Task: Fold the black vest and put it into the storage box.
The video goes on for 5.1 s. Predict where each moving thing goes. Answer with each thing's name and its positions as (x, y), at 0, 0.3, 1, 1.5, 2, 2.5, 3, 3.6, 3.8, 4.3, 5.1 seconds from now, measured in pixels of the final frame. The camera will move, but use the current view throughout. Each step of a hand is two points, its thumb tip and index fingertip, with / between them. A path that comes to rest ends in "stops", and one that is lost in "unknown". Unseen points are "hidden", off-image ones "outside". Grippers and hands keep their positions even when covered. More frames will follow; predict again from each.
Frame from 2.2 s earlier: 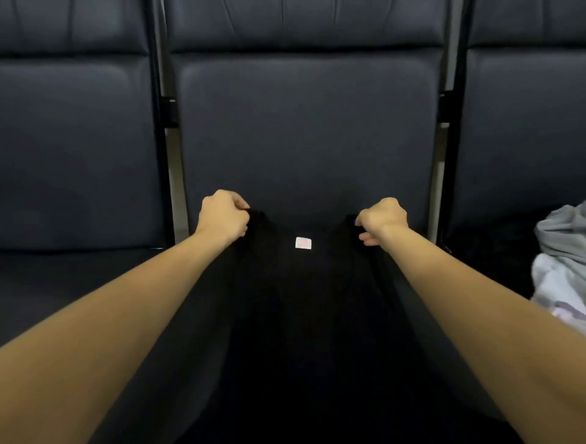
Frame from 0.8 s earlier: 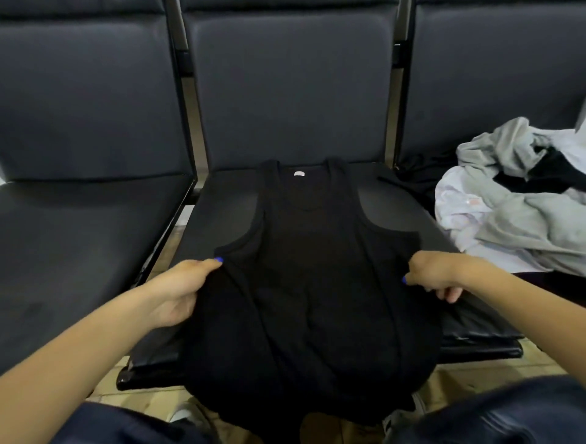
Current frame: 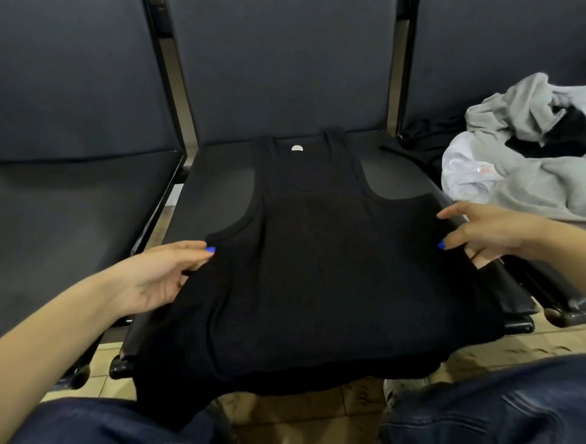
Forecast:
black vest: (320, 275) (317, 277) (315, 280) (314, 276) (316, 249) (308, 229) (308, 210) (326, 232) (335, 263) (322, 298) (313, 285)
left hand: (215, 255)/(219, 246) (205, 238)/(201, 215) (234, 261)/(226, 234) (233, 242)/(215, 213) (264, 180)/(251, 178) (261, 146)/(259, 140) (255, 86)/(252, 83) (254, 31)/(246, 27) (250, 110)/(243, 98) (229, 384)/(235, 356) (187, 203)/(182, 205)
right hand: (442, 248)/(432, 221) (424, 230)/(414, 216) (367, 252)/(376, 228) (386, 231)/(397, 204) (351, 180)/(357, 167) (332, 143)/(336, 140) (345, 89)/(348, 86) (439, 61)/(445, 54) (469, 139)/(469, 125) (441, 374)/(435, 367) (418, 189)/(436, 196)

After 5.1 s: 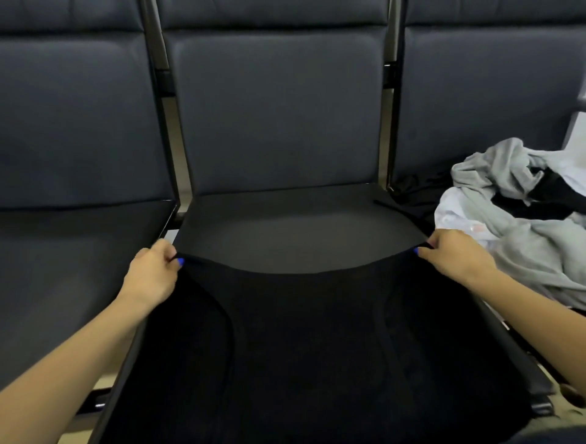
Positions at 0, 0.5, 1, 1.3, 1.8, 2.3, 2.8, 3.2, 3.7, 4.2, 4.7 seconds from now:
black vest: (311, 352) (314, 347) (310, 345) (307, 323) (308, 275) (309, 285) (308, 288) (325, 300) (327, 297) (324, 299) (313, 316)
left hand: (178, 260)/(173, 262) (186, 258)/(175, 245) (177, 254)/(180, 249) (150, 208)/(146, 199) (129, 163)/(129, 150) (131, 238)/(133, 226) (153, 315)/(166, 310) (149, 313)/(175, 308) (192, 358)/(201, 341) (148, 350)/(164, 320) (119, 355)/(132, 342)
right hand: (415, 247)/(433, 254) (427, 253)/(422, 238) (424, 248)/(430, 243) (468, 234)/(449, 230) (466, 154)/(459, 147) (455, 241)/(440, 232) (454, 285)/(441, 284) (488, 273)/(475, 275) (482, 301)/(470, 297) (494, 296)/(484, 290) (512, 305)/(496, 310)

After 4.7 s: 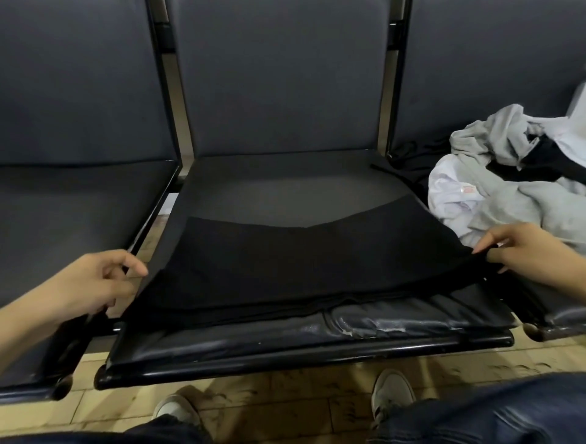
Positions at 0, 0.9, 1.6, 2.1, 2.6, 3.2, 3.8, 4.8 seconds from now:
black vest: (307, 268) (313, 264) (321, 271) (321, 266) (260, 287) (238, 279) (249, 272) (255, 284)
left hand: (131, 290)/(142, 278) (196, 287)/(207, 284) (245, 265)/(242, 243) (246, 321)/(254, 251) (187, 213)/(227, 243) (195, 251)/(207, 241) (212, 259)/(171, 281) (220, 265)/(224, 264)
right hand: (489, 258)/(474, 261) (446, 256)/(462, 264) (473, 258)/(466, 258) (438, 205)/(439, 210) (210, 235)/(217, 229) (240, 271)/(224, 247) (215, 314)/(192, 295) (318, 272)/(328, 273)

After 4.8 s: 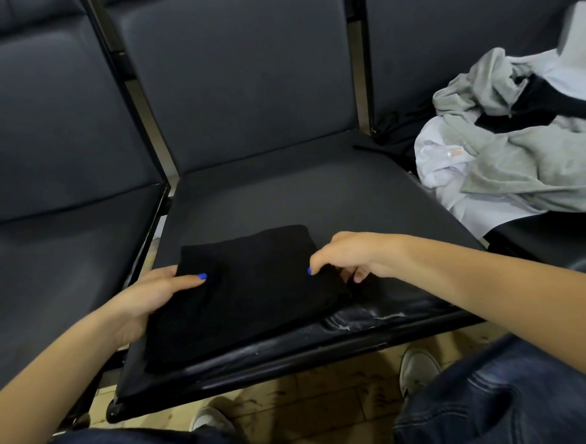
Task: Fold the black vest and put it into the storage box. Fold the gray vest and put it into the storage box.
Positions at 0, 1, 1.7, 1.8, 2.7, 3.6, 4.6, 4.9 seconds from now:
black vest: (247, 293) (316, 262) (334, 253) (329, 244) hidden outside outside hidden
left hand: (210, 280)/(216, 278) (256, 258)/(241, 265) (280, 247)/(285, 244) (277, 229)/(285, 227) outside outside (527, 238)/(537, 218) (349, 241)/(365, 226)
right hand: (308, 269)/(318, 269) (376, 249)/(371, 228) (361, 253)/(371, 250) (360, 234)/(362, 235) outside outside outside (360, 160)/(363, 181)

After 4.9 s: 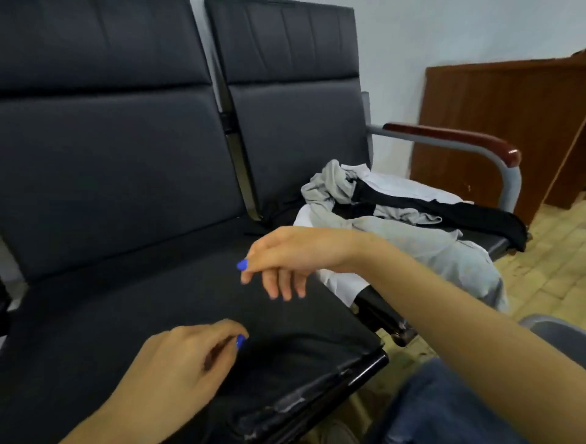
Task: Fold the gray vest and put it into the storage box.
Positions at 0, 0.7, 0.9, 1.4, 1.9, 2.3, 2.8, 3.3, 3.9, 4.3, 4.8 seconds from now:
gray vest: (426, 249) (397, 242) (401, 237) (398, 222) (345, 284) (319, 310) (266, 372) (211, 437) outside outside (168, 433)
white garment: (334, 279) (334, 279) (334, 279) (334, 279) (334, 279) (334, 279) (429, 245) (384, 245) (315, 258) stops
left hand: (239, 345)/(253, 324) (201, 374)/(213, 357) (200, 374)/(213, 363) (197, 379)/(212, 374) (198, 356)/(217, 355) (231, 401)/(236, 375) unknown
right hand: (242, 265)/(247, 282) (370, 262)/(371, 228) (383, 238)/(393, 236) (439, 173)/(438, 170) (240, 274)/(220, 281) (230, 357)/(223, 345) (364, 254)/(383, 244) (334, 264)/(343, 256) (217, 357)/(210, 338) (180, 392)/(159, 394) (202, 273)/(203, 273)

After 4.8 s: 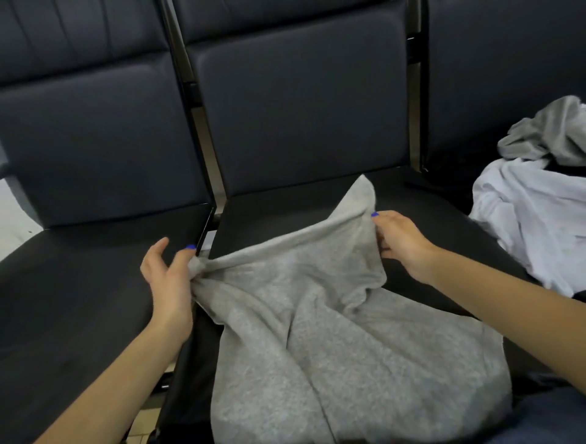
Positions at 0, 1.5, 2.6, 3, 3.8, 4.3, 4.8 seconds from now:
gray vest: (339, 352) (360, 384) (369, 374) (356, 383) (363, 384) (327, 387) (312, 382)
left hand: (188, 248)/(167, 235) (312, 302)/(324, 297) (355, 354)/(323, 362) (296, 326)/(301, 328) (334, 296)/(330, 308) (293, 280)/(310, 284) (277, 267)/(292, 277)
right hand: (366, 217)/(363, 217) (305, 310)/(306, 315) (330, 290)/(317, 262) (334, 303)/(316, 301) (394, 310)/(402, 301) (298, 301)/(276, 296) (325, 288)/(308, 285)

